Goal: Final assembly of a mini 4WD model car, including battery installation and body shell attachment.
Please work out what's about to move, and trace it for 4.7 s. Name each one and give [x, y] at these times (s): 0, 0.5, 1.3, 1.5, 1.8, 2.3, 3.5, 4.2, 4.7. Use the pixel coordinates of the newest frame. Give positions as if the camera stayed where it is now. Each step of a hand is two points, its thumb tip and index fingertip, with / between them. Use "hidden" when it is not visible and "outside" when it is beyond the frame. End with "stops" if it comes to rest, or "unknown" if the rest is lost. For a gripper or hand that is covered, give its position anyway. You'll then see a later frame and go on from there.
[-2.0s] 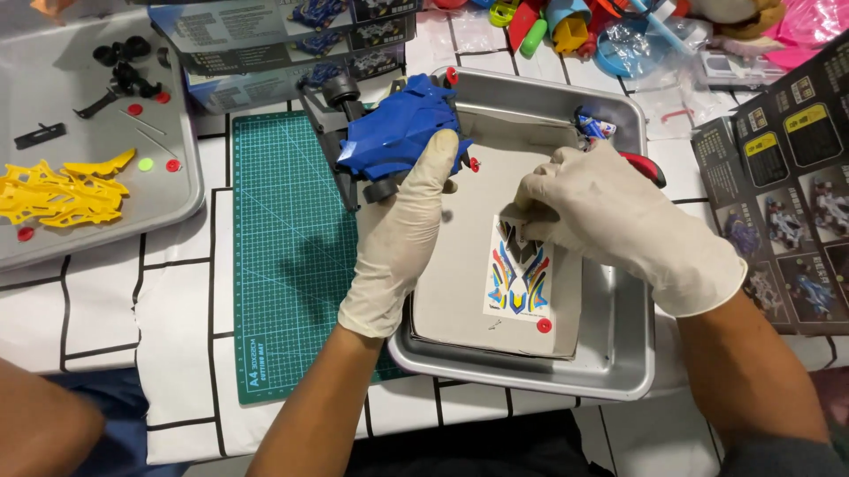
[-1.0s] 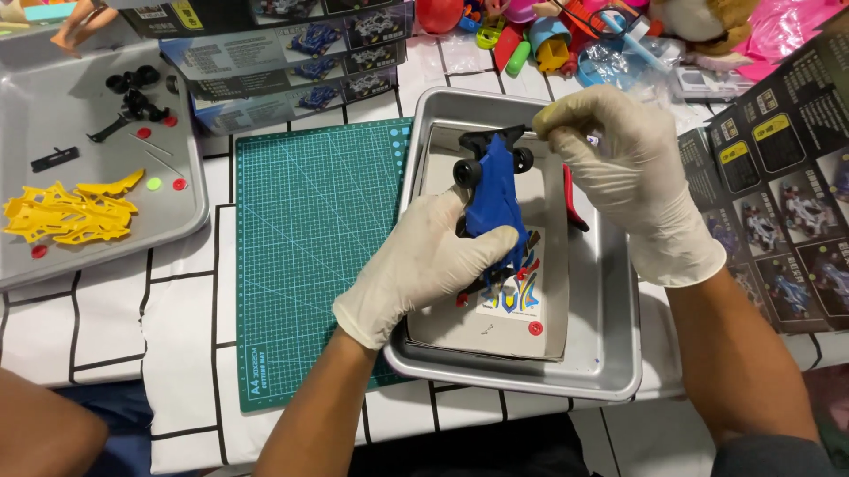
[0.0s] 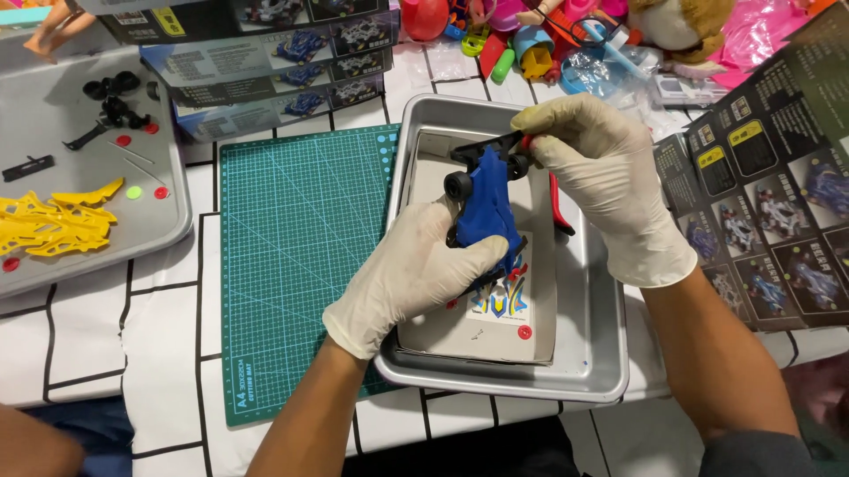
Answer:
blue mini 4WD model car: [486, 212] [491, 216] [485, 215] [481, 217] [451, 186] [406, 170] [408, 170] [451, 205] [457, 205]
small red guide roller: [525, 142] [528, 142] [532, 140] [528, 145] [474, 94] [383, 73] [389, 72] [431, 104] [447, 106]
tiny metal screw: [480, 333] [480, 333] [480, 333] [480, 333] [480, 333] hidden [497, 272] hidden hidden
left hand: [497, 244]/[471, 255] [499, 249]/[477, 255] [492, 242]/[487, 235] [500, 241]/[494, 217] [489, 199]/[479, 158] [419, 159]/[406, 141] [435, 162]/[416, 155] [472, 204]/[444, 125] [484, 213]/[424, 98]
right hand: [532, 141]/[528, 123] [532, 142]/[531, 126] [519, 141]/[518, 120] [520, 149]/[521, 114] [553, 140]/[559, 102] [484, 333]/[473, 330] [510, 276]/[505, 274] [453, 105]/[434, 52] [468, 107]/[453, 62]

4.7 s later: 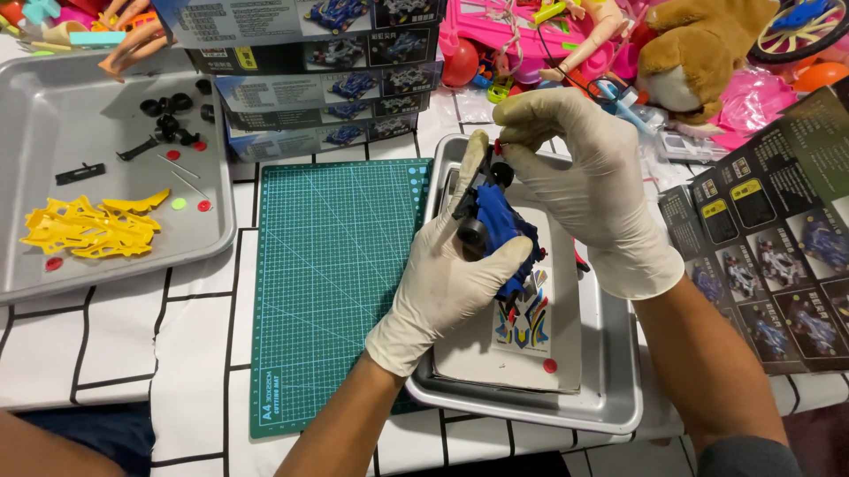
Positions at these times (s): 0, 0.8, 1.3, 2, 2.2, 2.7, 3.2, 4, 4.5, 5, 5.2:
right hand: [513, 151]/[509, 113] [504, 148]/[506, 123] [505, 140]/[503, 126] [504, 142]/[503, 128] [507, 142]/[501, 126] [508, 140]/[501, 129] [506, 143]/[497, 125] [504, 143]/[494, 131] [505, 143]/[495, 128] [508, 143]/[496, 132] [510, 149]/[493, 123]

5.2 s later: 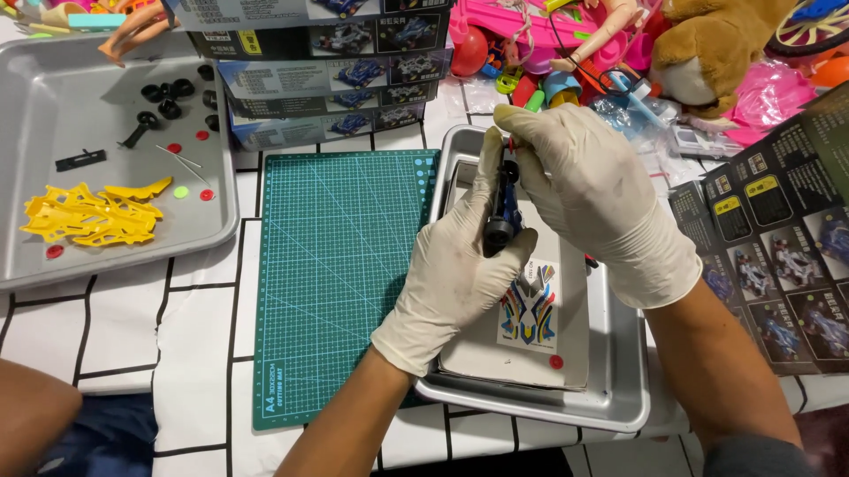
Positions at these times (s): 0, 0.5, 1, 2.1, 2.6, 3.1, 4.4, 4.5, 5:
blue mini 4WD model car: [505, 216] [507, 216] [506, 215] [507, 216] [512, 218] [475, 197] [500, 239] stops
small red guide roller: [512, 143] [513, 144] [514, 146] [519, 145] [528, 152] [472, 126] [487, 142] [488, 142] [494, 144]
left hand: [525, 240]/[491, 137] [524, 242]/[498, 138] [525, 243]/[491, 133] [522, 245]/[499, 134] [525, 250]/[506, 142] [504, 211]/[452, 126] [515, 222]/[473, 141] [517, 227]/[484, 150] [518, 221]/[479, 142]
right hand: [523, 140]/[507, 112] [516, 142]/[508, 129] [537, 133]/[523, 95] [541, 137]/[526, 108] [540, 132]/[519, 120] [570, 200]/[561, 155] [486, 191]/[468, 196] [482, 193]/[467, 191] [486, 198]/[479, 190]

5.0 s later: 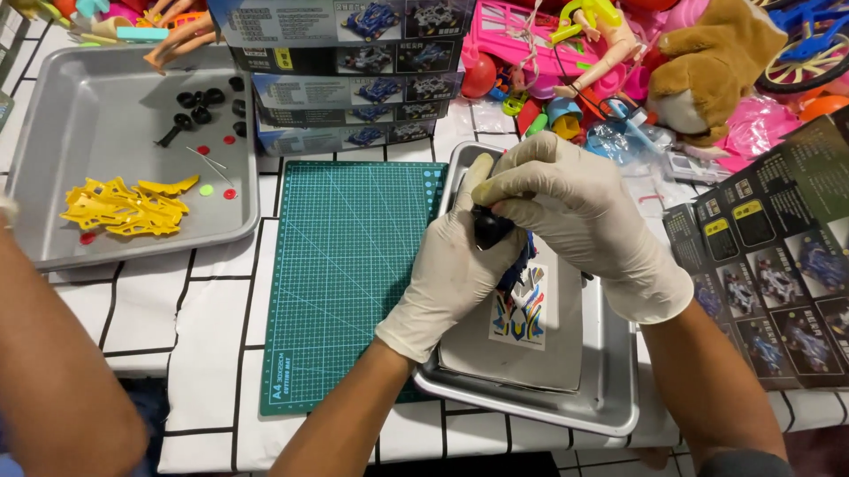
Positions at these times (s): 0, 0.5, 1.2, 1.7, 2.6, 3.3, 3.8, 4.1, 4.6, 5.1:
blue mini 4WD model car: [505, 245] [504, 247] [500, 244] [505, 258] [422, 170] [431, 176] [453, 186] [469, 192] [456, 186] [459, 192]
small red guide roller: [499, 155] [505, 157] [504, 159] [501, 159] [365, 118] [379, 118] [411, 125] [441, 125] [442, 132] [452, 134]
small red guide roller: hidden [475, 214] [477, 219] [470, 215] [376, 191] [384, 191] [409, 189] [439, 197] [441, 196] [451, 199]
colorful sticker sheet: [520, 306] [520, 306] [520, 306] [520, 306] [513, 297] [519, 281] stops
left hand: [519, 226]/[486, 153] [520, 227]/[494, 159] [517, 231]/[500, 161] [508, 227]/[493, 167] [429, 172]/[374, 142] [438, 178]/[384, 149] [456, 187]/[393, 126] [482, 198]/[408, 122] [489, 202]/[415, 127] [497, 201]/[424, 129]
right hand: [491, 202]/[485, 194] [479, 209]/[476, 202] [477, 213]/[472, 209] [473, 218]/[466, 196] [511, 341]/[507, 259] [495, 344]/[498, 348] [524, 304]/[509, 300] [514, 193]/[525, 170] [478, 190]/[482, 153] [475, 197]/[478, 163]

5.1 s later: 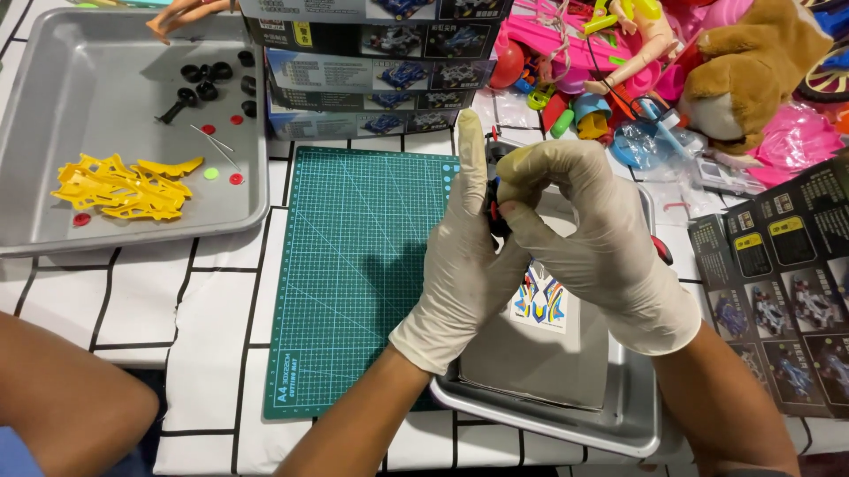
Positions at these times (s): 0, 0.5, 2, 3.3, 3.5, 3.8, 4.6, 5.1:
blue mini 4WD model car: [496, 199] [491, 204] [499, 222] [505, 231] [504, 234] [508, 227] [516, 297] [507, 237]
small red guide roller: [494, 134] [484, 136] [496, 144] [505, 152] [508, 153] [507, 156] [511, 162] [512, 161]
left hand: [538, 211]/[462, 127] [527, 207]/[456, 127] [526, 216]/[467, 133] [525, 213]/[481, 138] [521, 220]/[485, 142] [535, 216]/[485, 138] [517, 238]/[489, 157] [539, 224]/[478, 138]
right hand: [511, 205]/[520, 168] [504, 201]/[511, 176] [513, 201]/[502, 182] [516, 202]/[493, 188] [519, 199]/[493, 189] [519, 201]/[499, 176] [520, 199]/[486, 194] [514, 197]/[501, 186]

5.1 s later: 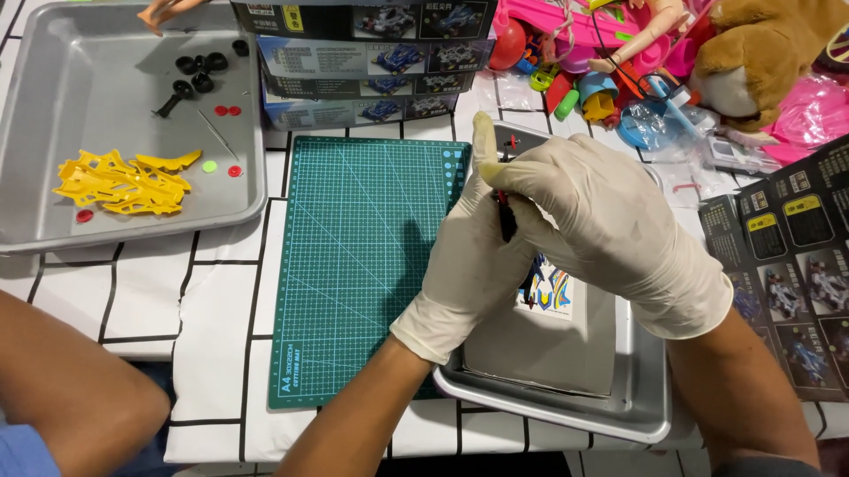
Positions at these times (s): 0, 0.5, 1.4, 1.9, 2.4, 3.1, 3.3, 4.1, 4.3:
blue mini 4WD model car: [508, 223] [514, 228] [518, 211] [512, 225] [510, 227] [517, 202] [522, 206] [507, 174] [505, 175]
small red guide roller: [512, 143] [523, 151] [529, 141] [528, 144] [520, 149] [528, 108] [532, 109] [475, 86] [470, 90]
small red guide roller: [501, 197] [512, 205] [506, 203] [507, 203] [510, 206] [448, 157] [456, 161] [448, 163] [440, 167]
left hand: [540, 208]/[476, 120] [524, 232]/[520, 206] [534, 222]/[484, 122] [546, 222]/[489, 128] [518, 229]/[517, 208] [512, 192]/[511, 169] [518, 192]/[514, 168] [515, 181]/[466, 118] [509, 178]/[461, 121]
right hand: [513, 180]/[499, 169] [529, 182]/[496, 181] [548, 181]/[520, 154] [518, 188]/[496, 171] [535, 190]/[503, 176] [593, 152]/[604, 102] [559, 175]/[572, 123] [506, 250]/[508, 134] [506, 251]/[508, 131]

